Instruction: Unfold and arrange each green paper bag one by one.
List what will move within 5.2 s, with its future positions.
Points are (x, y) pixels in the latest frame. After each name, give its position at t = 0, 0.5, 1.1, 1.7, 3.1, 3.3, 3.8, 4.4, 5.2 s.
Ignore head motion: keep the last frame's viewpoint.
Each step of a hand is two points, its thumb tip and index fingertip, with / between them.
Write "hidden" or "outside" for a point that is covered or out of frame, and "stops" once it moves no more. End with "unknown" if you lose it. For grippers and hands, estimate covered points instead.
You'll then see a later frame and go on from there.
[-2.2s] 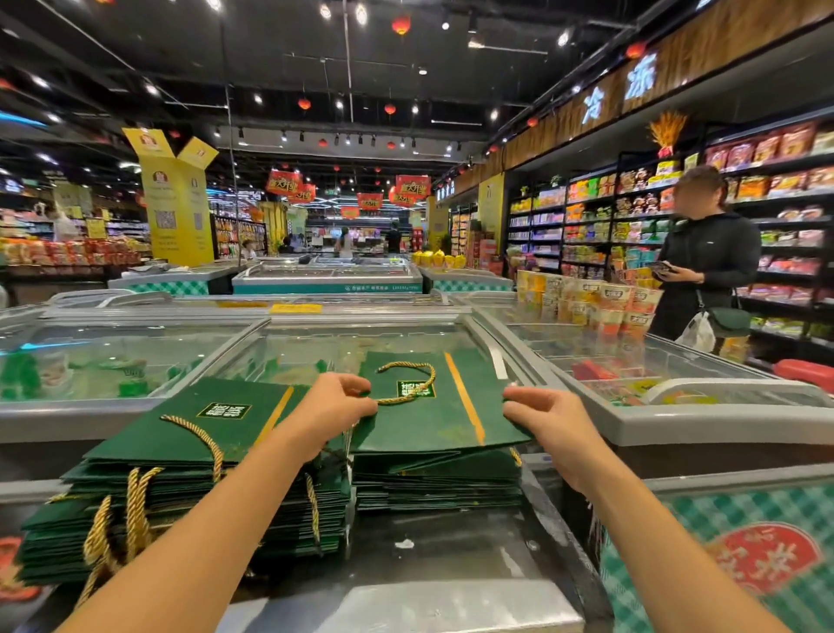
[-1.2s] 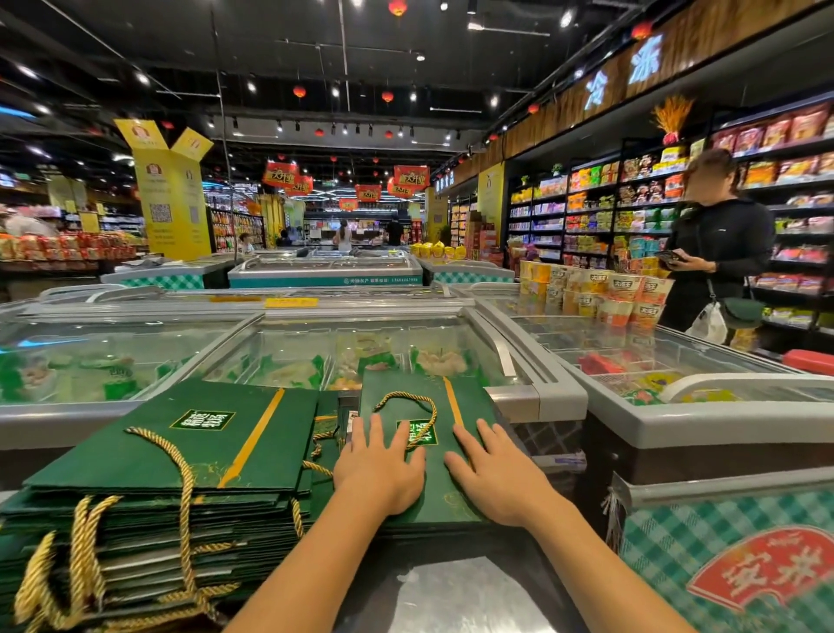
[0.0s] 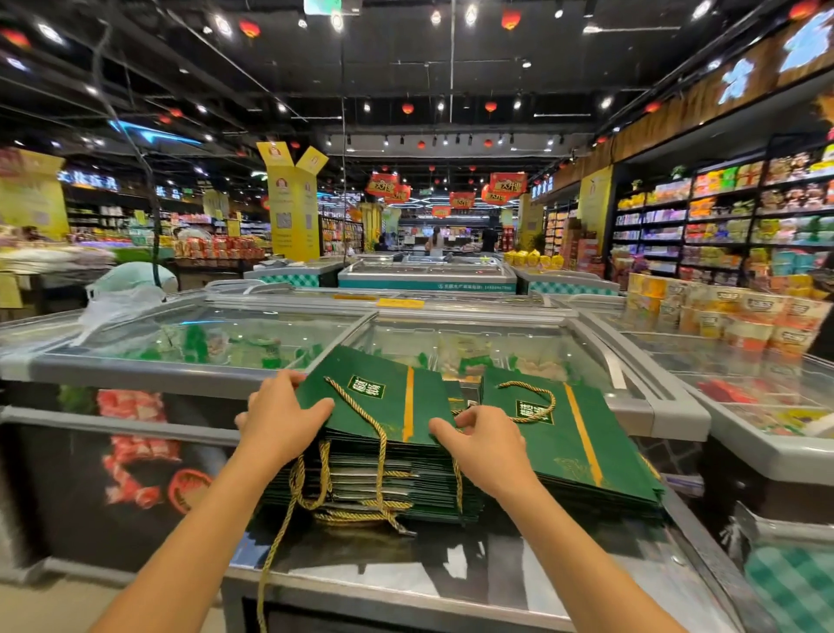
green paper bag with gold rope handles: (375, 398) (465, 434) (485, 451) (479, 450) outside outside outside outside outside
left hand: (332, 398)/(306, 379) (380, 459)/(379, 457) (411, 481)/(411, 480) (406, 485)/(403, 474) (461, 558)/(465, 538) (454, 551)/(459, 533) (443, 534)/(465, 533) (469, 543)/(472, 527) (430, 500)/(434, 509)
right hand: (435, 418)/(456, 439) (556, 508)/(569, 484) (513, 604)/(508, 590) (480, 610)/(479, 606) (492, 534)/(493, 524) (498, 548)/(497, 541) (495, 557)/(496, 557) (495, 555)/(489, 543) (486, 554)/(465, 534)

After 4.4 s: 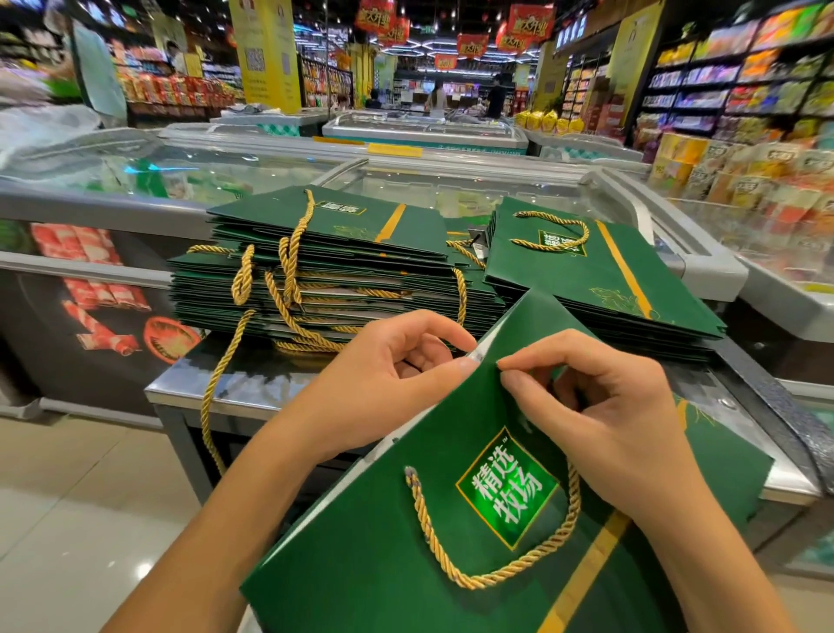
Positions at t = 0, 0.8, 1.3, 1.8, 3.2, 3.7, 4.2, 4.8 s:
green paper bag with gold rope handles: (521, 509) (524, 502) (523, 504) (523, 507) (733, 345) (520, 321) (505, 355) (499, 365)
left hand: (478, 368)/(481, 353) (424, 321)/(430, 332) (458, 396)/(450, 341) (457, 383)/(464, 356) (633, 19)/outside (478, 313)/(493, 289) (516, 456)/(527, 393) (510, 457)/(519, 397)
right hand: (510, 384)/(505, 369) (498, 383)/(472, 358) (483, 391)/(491, 371) (587, 323)/(586, 329) unknown

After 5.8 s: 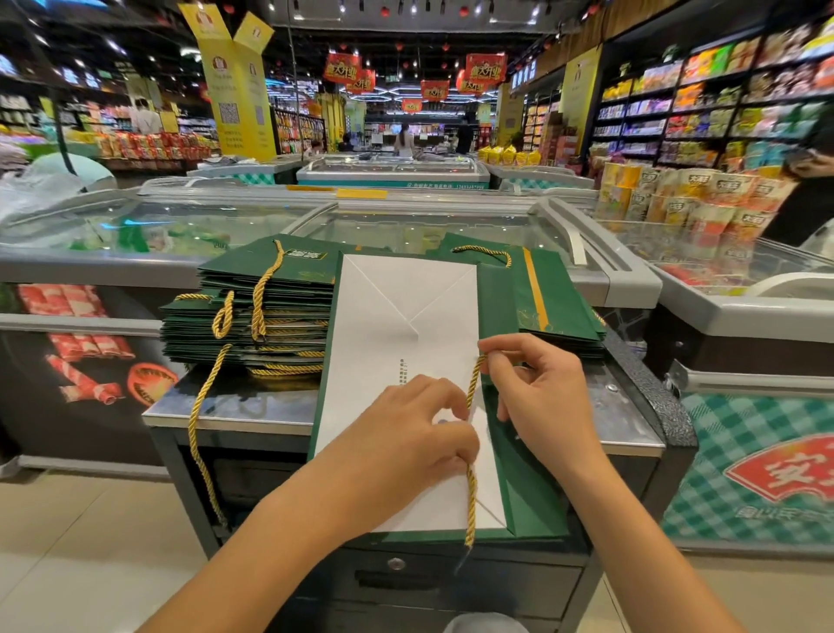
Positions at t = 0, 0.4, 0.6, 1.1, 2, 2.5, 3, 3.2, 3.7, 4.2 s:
green paper bag with gold rope handles: (430, 389) (430, 395) (433, 395) (434, 395) (430, 414) (423, 420) (420, 426) (423, 431) (421, 442) (420, 445)
left hand: (464, 464)/(471, 455) (431, 354)/(429, 357) (425, 349)/(424, 354) (485, 368)/(490, 341) (475, 340)/(477, 337) (470, 345)/(467, 347) (473, 351)/(471, 321) (495, 354)/(475, 305) (490, 366)/(477, 323) (485, 372)/(477, 362)
right hand: (498, 355)/(483, 348) (483, 365)/(470, 357) (468, 378)/(468, 367) (484, 366)/(478, 346) (504, 361)/(507, 328) (498, 367)/(496, 336) (498, 363)/(484, 333) (495, 366)/(485, 332) (509, 350)/(506, 326) (522, 348)/(504, 332)

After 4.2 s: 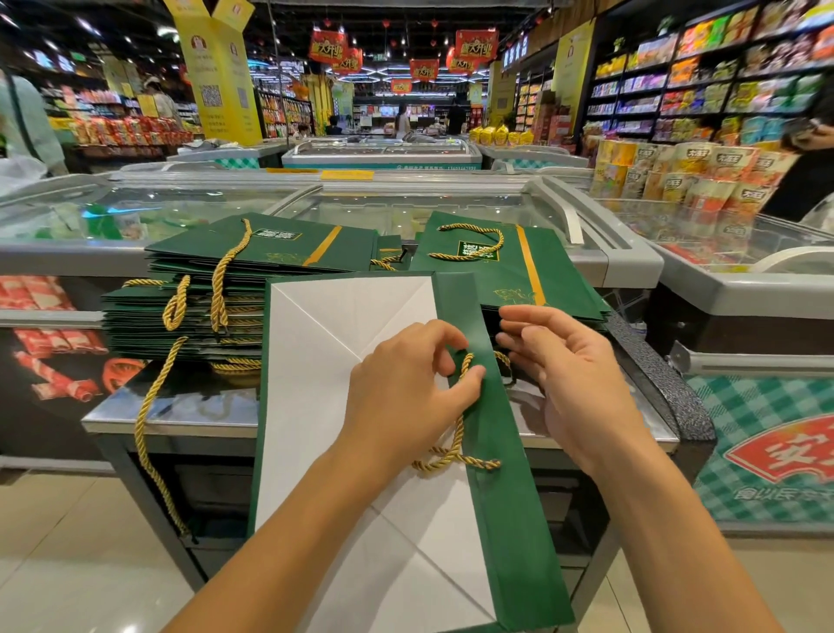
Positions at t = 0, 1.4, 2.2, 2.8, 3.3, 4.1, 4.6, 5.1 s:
green paper bag with gold rope handles: (401, 446) (401, 440) hidden (523, 105) (515, 210) (505, 237) (502, 237) (514, 230)
left hand: (475, 362)/(465, 351) (302, 395)/(280, 348) outside/(253, 0) (418, 189)/(418, 167) (435, 253)/(431, 239) (485, 260)/(470, 238) (482, 259)/(463, 250) (236, 207)/(200, 217)
right hand: (516, 333)/(496, 316) (495, 351)/(501, 318) outside/(649, 22) (596, 209)/(610, 162) (568, 263)/(579, 235) (509, 264)/(534, 240) (503, 264)/(534, 243) (348, 231)/(383, 273)

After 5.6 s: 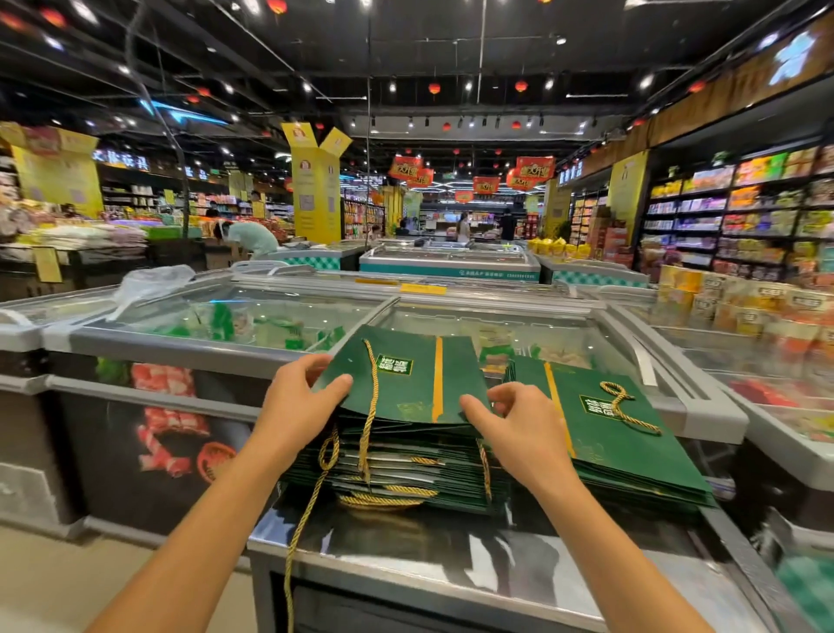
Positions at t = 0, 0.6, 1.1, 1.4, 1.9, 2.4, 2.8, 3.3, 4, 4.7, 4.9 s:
green paper bag with gold rope handles: (407, 376) (514, 433) (523, 443) (523, 448) (520, 449) (517, 453) stops
left hand: (351, 378)/(338, 359) (443, 482)/(430, 445) (441, 498)/(430, 458) (443, 503)/(429, 470) (449, 493)/(433, 495) (450, 499)/(448, 471) (451, 500)/(447, 470) (452, 503)/(448, 456) (448, 495)/(450, 453) (454, 496)/(459, 454) (435, 476)/(457, 451)
right hand: (467, 395)/(486, 399) (596, 514)/(610, 494) (513, 582)/(497, 553) (505, 592)/(501, 563) (503, 608)/(512, 601) (558, 542)/(539, 556) (521, 554)/(516, 533) (473, 477)/(475, 483) (475, 479)/(478, 492) (470, 476)/(472, 487) (470, 472)/(475, 475)

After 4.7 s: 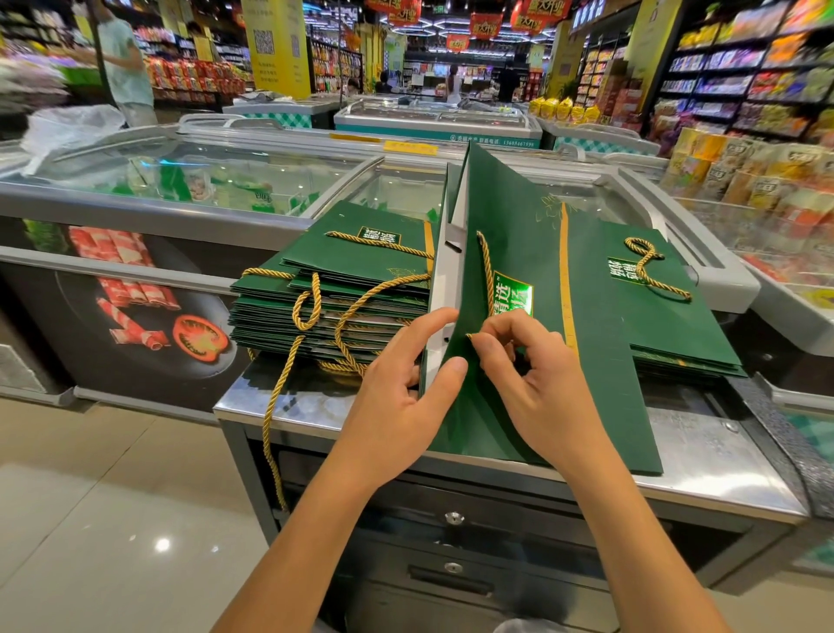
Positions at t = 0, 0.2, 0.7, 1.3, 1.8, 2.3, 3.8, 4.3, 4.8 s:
green paper bag with gold rope handles: (541, 313) (542, 312) (541, 312) (533, 312) (532, 313) (522, 319) (523, 337) (578, 298) (693, 112)
left hand: (460, 359)/(468, 312) (437, 336)/(464, 307) (460, 340)/(473, 309) (448, 339)/(457, 337) (418, 320)/(414, 329) (440, 360)/(420, 330) (423, 348)/(420, 325) (441, 284)/(441, 279) (492, 149)/(491, 145)
right hand: (479, 336)/(480, 349) (481, 332)/(484, 337) (486, 340)/(465, 303) (485, 342)/(466, 314) (474, 353)/(463, 303) (479, 349)/(473, 339) (617, 359)/(629, 340) (715, 290)/(716, 286) outside

